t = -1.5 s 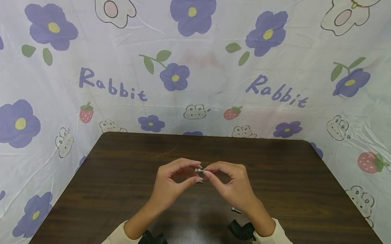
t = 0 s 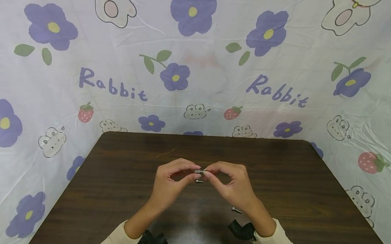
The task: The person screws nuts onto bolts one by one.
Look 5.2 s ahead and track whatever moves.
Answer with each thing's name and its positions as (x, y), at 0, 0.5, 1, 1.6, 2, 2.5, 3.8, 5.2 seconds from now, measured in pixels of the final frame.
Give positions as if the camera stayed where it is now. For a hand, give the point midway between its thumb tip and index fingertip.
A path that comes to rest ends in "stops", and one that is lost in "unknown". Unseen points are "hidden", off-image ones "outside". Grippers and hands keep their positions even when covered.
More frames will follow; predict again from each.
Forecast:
silver bolt: (200, 172) (200, 173) (200, 172) (200, 173) (201, 172) (200, 171) (175, 191) (173, 202)
silver nut: (198, 172) (197, 173) (198, 172) (197, 173) (198, 172) (197, 171) (174, 191) (172, 202)
left hand: (202, 168) (200, 168) (202, 166) (201, 169) (201, 165) (201, 167) (180, 184) (179, 196)
right hand: (207, 170) (205, 171) (206, 170) (205, 171) (206, 170) (206, 169) (184, 185) (181, 196)

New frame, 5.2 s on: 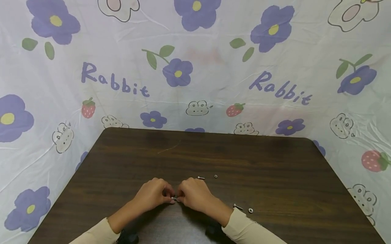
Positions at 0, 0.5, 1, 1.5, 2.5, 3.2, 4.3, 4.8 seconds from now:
small silver bolt: (201, 178) (201, 178) (201, 178) (201, 178) (200, 176) (199, 174) (199, 163) (206, 164)
small silver nut: (216, 176) (216, 176) (216, 176) (216, 176) (216, 176) hidden (215, 161) (213, 162)
left hand: (180, 192) (187, 177) (198, 170) (201, 172) (202, 172) (200, 169) (199, 159) (205, 159)
right hand: (183, 193) (195, 180) (211, 172) (217, 171) (217, 172) (217, 176) (216, 159) (216, 162)

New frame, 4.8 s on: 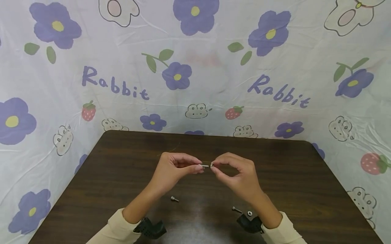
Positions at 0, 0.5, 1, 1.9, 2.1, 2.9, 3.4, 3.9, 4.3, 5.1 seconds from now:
small silver nut: (211, 165) (209, 166) (208, 166) (209, 166) (210, 167) (209, 167) (211, 170) stops

